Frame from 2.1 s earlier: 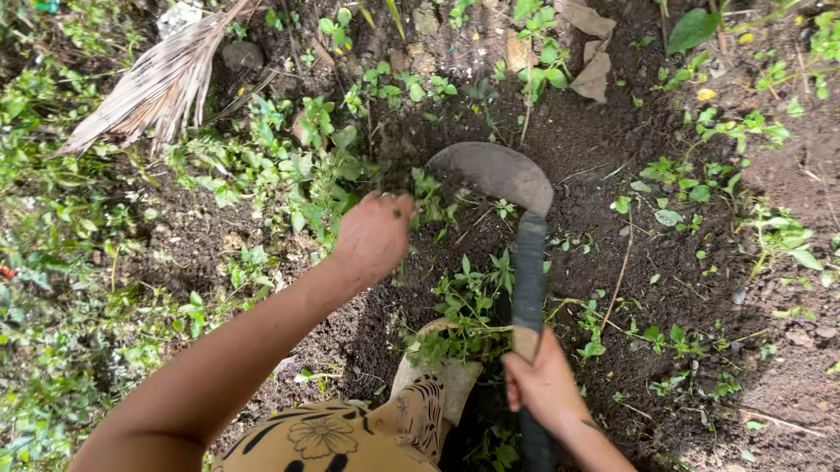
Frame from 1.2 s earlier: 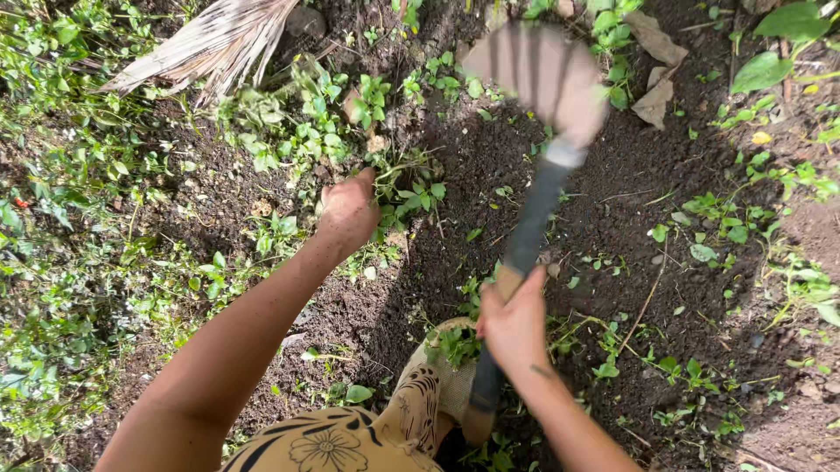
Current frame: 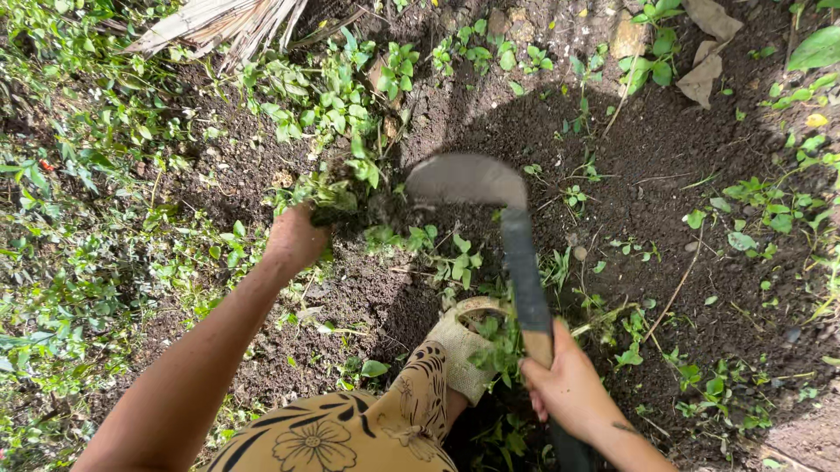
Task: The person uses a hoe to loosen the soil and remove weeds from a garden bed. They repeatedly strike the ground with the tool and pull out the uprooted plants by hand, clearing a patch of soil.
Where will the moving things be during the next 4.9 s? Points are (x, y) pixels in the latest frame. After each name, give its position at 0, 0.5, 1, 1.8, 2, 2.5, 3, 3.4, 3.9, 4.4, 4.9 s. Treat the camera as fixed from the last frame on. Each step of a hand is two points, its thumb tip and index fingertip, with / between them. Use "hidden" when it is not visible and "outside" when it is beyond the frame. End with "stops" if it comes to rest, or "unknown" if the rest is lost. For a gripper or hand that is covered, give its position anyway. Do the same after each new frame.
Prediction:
hand hoe with curved blade and black-wrapped handle: (522, 262) (491, 274) (510, 280) (486, 318) (564, 217) (538, 204) (540, 145) (485, 148) (512, 101) (522, 146) (525, 264)
bunch of leafy green weeds: (322, 197) (285, 142) (303, 120) (292, 101) (320, 120) (335, 143) (276, 168) hidden hidden hidden hidden
small clump of weeds with roots: hidden hidden hidden hidden hidden hidden hidden (382, 204) (366, 230) (362, 236) (329, 202)
left hand: (325, 230)/(319, 217) (307, 174)/(294, 187) (327, 151)/(320, 166) (316, 131)/(307, 141) (349, 151)/(342, 152) (339, 178)/(340, 177) (276, 190)/(273, 199) (357, 208)/(385, 173) (342, 233)/(356, 214) (339, 231)/(356, 213) (306, 214)/(310, 158)
right hand: (519, 353)/(530, 322) (513, 368)/(517, 327) (525, 378)/(532, 334) (515, 402)/(520, 358) (528, 299)/(546, 279) (484, 283)/(503, 263) (481, 215)/(505, 191) (465, 211)/(482, 185) (479, 167)/(498, 149) (498, 219)/(513, 197) (539, 328)/(537, 285)

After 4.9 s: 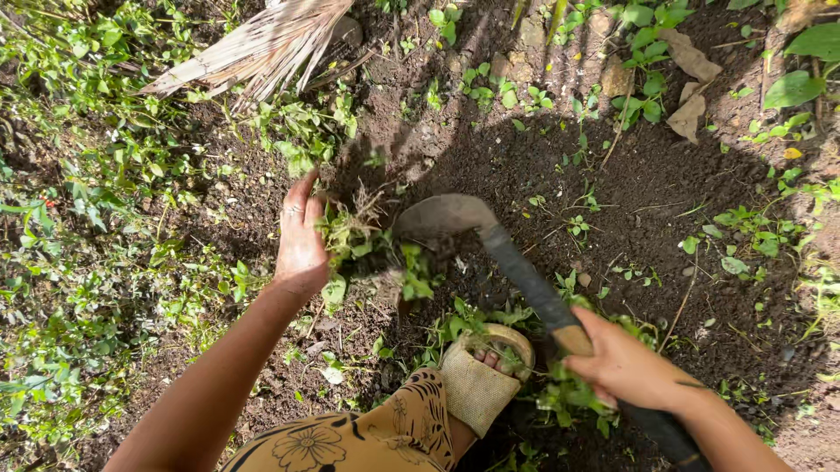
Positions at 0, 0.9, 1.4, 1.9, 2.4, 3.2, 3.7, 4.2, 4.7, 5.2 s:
hand hoe with curved blade and black-wrapped handle: (541, 295) (624, 166) (623, 153) (564, 173) (472, 136) (468, 204) (442, 273) (466, 290) (459, 279) (436, 272)
small clump of weeds with roots: (346, 236) (419, 318) (474, 263) (443, 250) (262, 117) (269, 119) hidden hidden hidden hidden
tangle of green weeds: hidden hidden hidden hidden hidden (320, 256) (319, 312) (287, 321) (305, 325) (328, 336)
left hand: (322, 247)/(328, 193) (381, 308)/(416, 279) (447, 253)/(472, 234) (414, 235)/(439, 217) (290, 159)/(290, 123) (318, 286)/(298, 257) (301, 327)/(321, 290) (262, 344)/(292, 303) (288, 344)/(290, 330) (301, 351)/(307, 348)
right hand: (559, 358)/(553, 316) (555, 235)/(576, 218) (559, 224)/(581, 209) (530, 245)/(546, 227) (440, 220)/(455, 194) (460, 272)/(467, 248) (472, 329)/(464, 300) (487, 341)/(488, 304) (472, 330)/(472, 305) (446, 330)/(447, 302)

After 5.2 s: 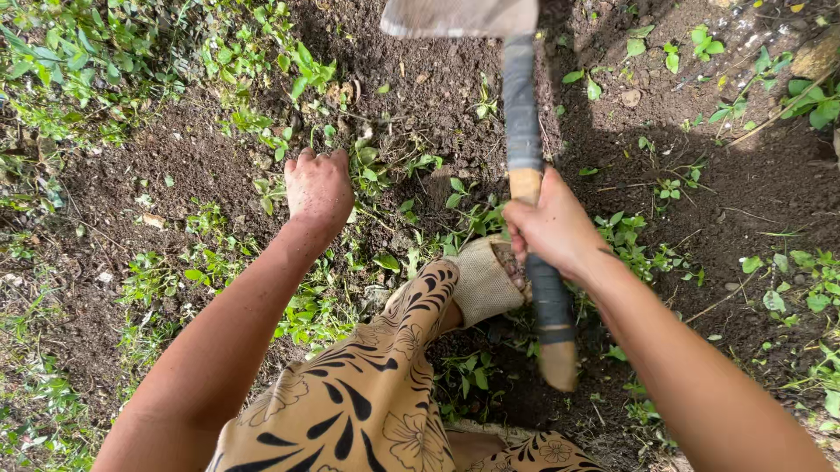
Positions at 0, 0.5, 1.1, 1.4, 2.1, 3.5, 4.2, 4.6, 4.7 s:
hand hoe with curved blade and black-wrapped handle: (524, 157) (505, 184) (540, 149) (475, 166) (442, 138) (367, 19) (360, 122) (351, 185) (362, 162)
tangle of green weeds: (361, 177) (367, 224) (303, 190) (303, 112) (269, 121) hidden hidden hidden hidden
loose pile of green weeds: hidden hidden hidden hidden hidden (284, 136) (298, 169) (294, 184) (301, 183)
left hand: (332, 176)/(336, 177) (333, 226)/(344, 210) (284, 188)/(296, 159) (312, 108)/(311, 90) (262, 242)/(275, 219) (250, 138)/(248, 136) (239, 168)/(253, 146) (224, 183)/(235, 158) (234, 184)/(242, 159)
right hand: (502, 219)/(514, 194) (494, 259)/(502, 238) (512, 214)/(529, 194) (472, 221)/(482, 195) (432, 209)/(441, 187) (358, 107)/(371, 95) (374, 177)/(375, 156) (372, 227)/(376, 207) (380, 206)/(383, 187)

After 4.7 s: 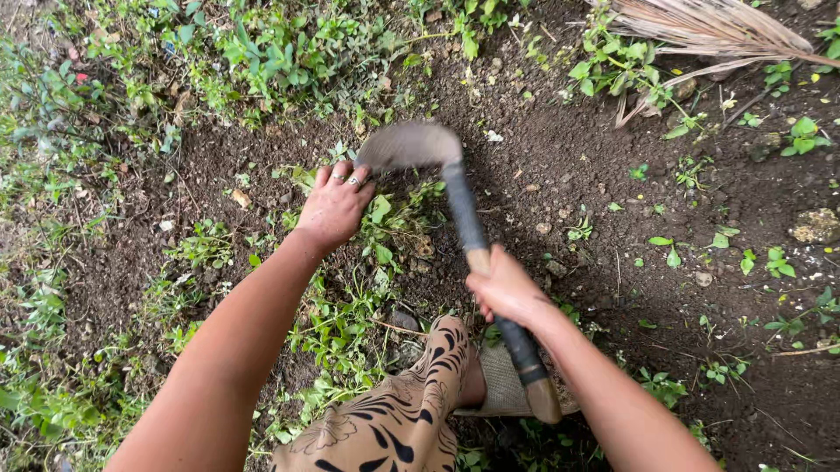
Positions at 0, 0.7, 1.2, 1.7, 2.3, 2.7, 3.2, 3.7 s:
hand hoe with curved blade and black-wrapped handle: (472, 236) (503, 247) (811, 432) (729, 391) outside outside outside outside
loose pile of green weeds: (387, 220) (389, 232) (467, 279) (494, 271) (465, 211) (532, 222) (528, 191) (528, 191)
dry brown leaf: hidden hidden outside outside outside outside outside (771, 395)
left hand: (355, 205)/(369, 187) (362, 244)/(365, 204) (473, 317)/(519, 258) (513, 318)/(575, 270) (561, 215)/(585, 191) (662, 387)/(725, 307) (664, 309)/(702, 326) (815, 323)/(832, 294)
right hand: (472, 278)/(479, 263) (501, 297)/(509, 280) (750, 468)/(765, 452) (691, 414)/(709, 403) outside outside outside outside

